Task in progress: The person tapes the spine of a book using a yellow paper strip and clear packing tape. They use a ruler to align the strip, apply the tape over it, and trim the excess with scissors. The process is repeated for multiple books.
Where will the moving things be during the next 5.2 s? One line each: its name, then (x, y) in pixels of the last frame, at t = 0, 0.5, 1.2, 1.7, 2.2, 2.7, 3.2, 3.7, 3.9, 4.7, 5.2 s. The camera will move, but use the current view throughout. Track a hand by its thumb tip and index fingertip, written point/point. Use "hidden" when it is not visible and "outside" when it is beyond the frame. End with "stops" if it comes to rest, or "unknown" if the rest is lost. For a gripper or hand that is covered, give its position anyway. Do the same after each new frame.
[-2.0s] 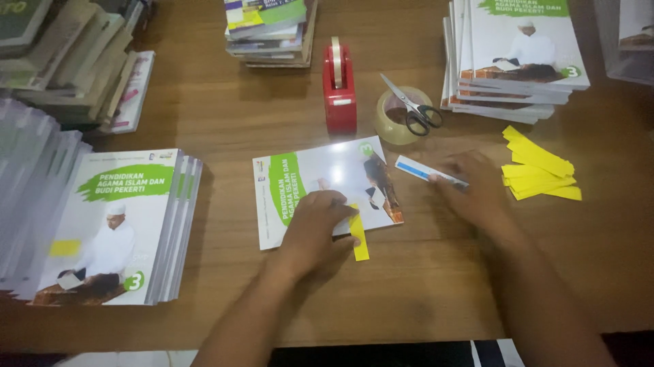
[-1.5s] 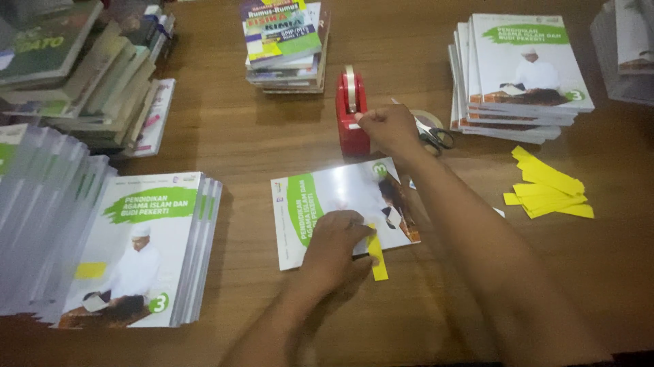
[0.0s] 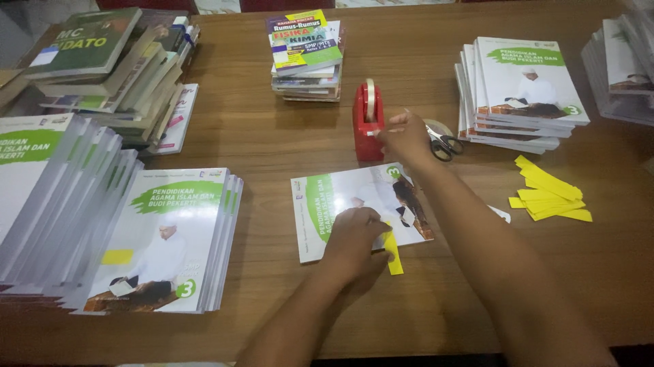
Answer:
clear packing tape roll: (437, 136) (437, 136) (437, 136) (437, 136) (437, 136) (437, 136) (437, 136) (437, 136) (437, 136) (441, 140) (434, 172)
black-handled scissors: (437, 140) (437, 140) (437, 140) (437, 140) (437, 140) (437, 140) (437, 140) (459, 141) (485, 168) (471, 170) (471, 170)
left hand: (385, 254)/(388, 230) (385, 254)/(388, 228) (384, 255)/(389, 229) (384, 255)/(387, 230) (385, 255)/(387, 231) (385, 255)/(387, 230) (385, 253)/(387, 225) (395, 245)/(392, 213) (395, 242)/(390, 211) (400, 236)/(393, 215) (376, 217)/(355, 180)
right hand: (377, 134)/(391, 122) (377, 141)/(396, 129) (389, 185)/(390, 177) (406, 233)/(397, 231) (396, 237)/(387, 213) (397, 233)/(391, 208) (395, 231)/(401, 214) (448, 152)/(469, 135) (471, 182)/(503, 167) (421, 153)/(422, 141) (414, 203)/(414, 193)

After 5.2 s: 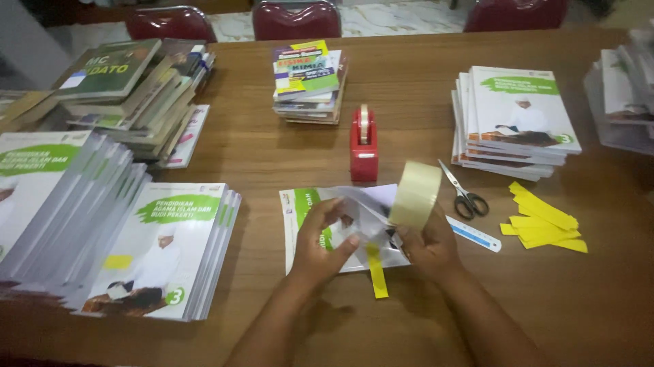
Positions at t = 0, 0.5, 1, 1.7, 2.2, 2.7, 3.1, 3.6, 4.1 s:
clear packing tape roll: (416, 196) (383, 208) (382, 231) (377, 228) (379, 232) (382, 240) (389, 239) (388, 236) (398, 276)
left hand: (361, 238)/(343, 201) (347, 232)/(329, 192) (328, 258)/(326, 195) (352, 238)/(354, 218) (349, 226)/(349, 222) (342, 220)/(344, 221) (355, 234)/(351, 221) (353, 228)/(354, 225) (363, 243)/(366, 243)
right hand: (400, 225)/(400, 215) (382, 242)/(383, 229) (378, 257)/(379, 242) (382, 263)/(391, 249) (385, 264)/(395, 250) (388, 267)/(400, 244) (397, 263)/(407, 242) (392, 264)/(405, 241) (407, 316)/(412, 287)

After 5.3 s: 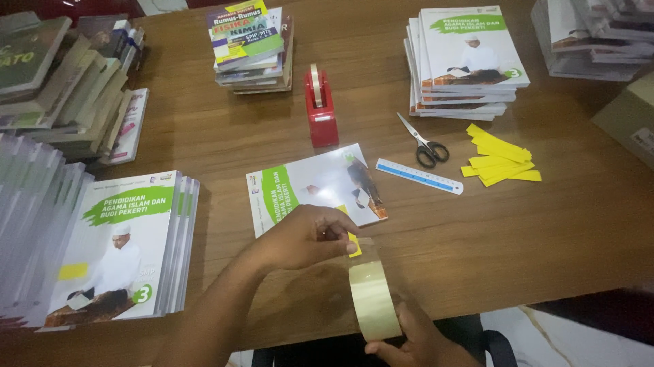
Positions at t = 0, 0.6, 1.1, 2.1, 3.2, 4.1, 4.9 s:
clear packing tape roll: (374, 300) (371, 303) (371, 292) (364, 267) (360, 264) (364, 267) (366, 270)
left hand: (356, 249)/(359, 240) (346, 232)/(341, 241) (345, 217)/(341, 221) (341, 205)/(338, 209) (338, 206)/(334, 208) (313, 216)/(325, 196) (334, 239)/(347, 204)
right hand: (369, 346)/(360, 304) (367, 352)/(384, 340) (381, 334)/(379, 302) (369, 280)/(363, 278) (366, 277)/(359, 271) (366, 305)/(372, 280) (375, 296)/(370, 278)

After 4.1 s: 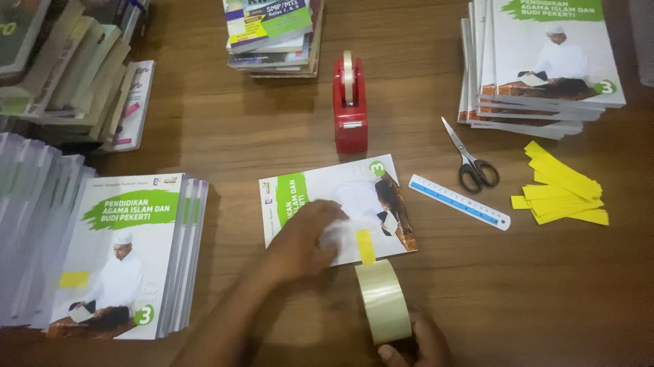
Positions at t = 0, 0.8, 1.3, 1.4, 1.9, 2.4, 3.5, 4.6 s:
green and white textbook: (336, 214) (338, 212) (337, 214) (336, 215) (336, 215) (330, 209) (337, 282) (340, 287)
yellow paper strip: (367, 253) (370, 255) (370, 259) (369, 259) (369, 258) (362, 243) (346, 233) (350, 244)
clear packing tape roll: (383, 301) (386, 312) (390, 323) (390, 323) (389, 322) (388, 323) (364, 283) (372, 296)
left hand: (332, 243)/(346, 222) (353, 268)/(372, 232) (353, 268)/(377, 246) (352, 269)/(376, 246) (348, 274)/(375, 253) (332, 254)/(334, 232) (317, 232)/(317, 215) (347, 297)/(358, 222)
right hand: (382, 346)/(391, 316) (394, 348)/(389, 320) (405, 359)/(397, 332) (405, 363)/(394, 332) (400, 361)/(394, 331) (403, 356)/(392, 329) (378, 314)/(375, 302) (381, 330)/(373, 296)

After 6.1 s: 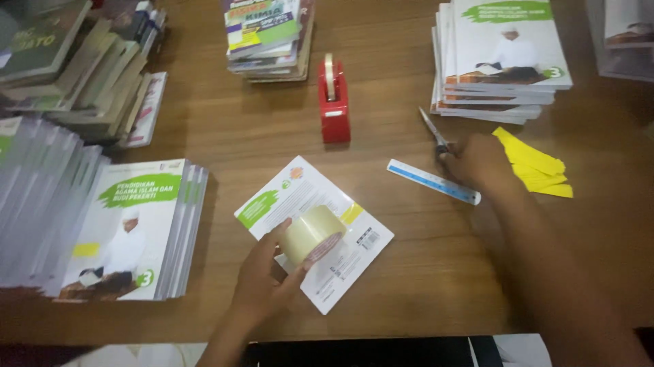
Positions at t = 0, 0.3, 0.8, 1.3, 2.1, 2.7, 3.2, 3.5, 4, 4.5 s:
green and white textbook: (314, 234) (306, 243) (294, 247) stops
yellow paper strip: (352, 214) (340, 239) (329, 252) stops
clear packing tape roll: (312, 236) (289, 253) (275, 254) (268, 259) (268, 264) (267, 264) (257, 258) (251, 248) (383, 149) (389, 124)
black-handled scissors: (440, 143) (438, 165) (361, 311) (332, 309) (324, 306) (319, 307) (317, 303) (344, 317) (429, 226) (420, 134)
left hand: (306, 265)/(288, 223) (273, 276)/(264, 240) (257, 277)/(246, 242) (248, 281)/(241, 247) (245, 288)/(236, 253) (243, 287)/(239, 251) (233, 280)/(229, 250) (230, 270)/(230, 250) (363, 145)/(364, 153) (380, 130)/(372, 134)
right hand: (442, 158)/(450, 159) (441, 167)/(456, 195) (392, 334)/(362, 353) (350, 319)/(328, 342) (346, 319)/(331, 343) (334, 315)/(314, 343) (339, 308)/(309, 340) (362, 349)/(334, 346) (424, 253)/(419, 241) (422, 150)/(430, 144)

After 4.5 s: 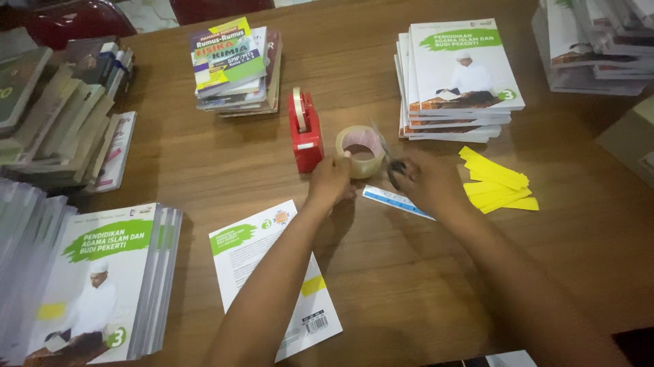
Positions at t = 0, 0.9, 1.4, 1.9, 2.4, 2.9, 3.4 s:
green and white textbook: (274, 280) (263, 288) (260, 289) (260, 287) (262, 286) (309, 277) (314, 273)
yellow paper strip: (313, 285) (302, 287) (302, 286) (303, 281) (293, 267) (324, 311) (327, 312)
black-handled scissors: (389, 160) (361, 151) stops
left hand: (350, 159)/(344, 161) (283, 248)/(274, 216) (277, 249)/(267, 218) (274, 245)/(264, 216) (233, 235)/(196, 216) (248, 283)/(243, 264) (280, 292)/(266, 268)
right hand: (393, 175)/(400, 168) (296, 366)/(307, 273) (294, 358)/(313, 272) (298, 355)/(308, 276) (318, 287)/(317, 253) (337, 331)/(334, 320) (337, 335)/(319, 317)

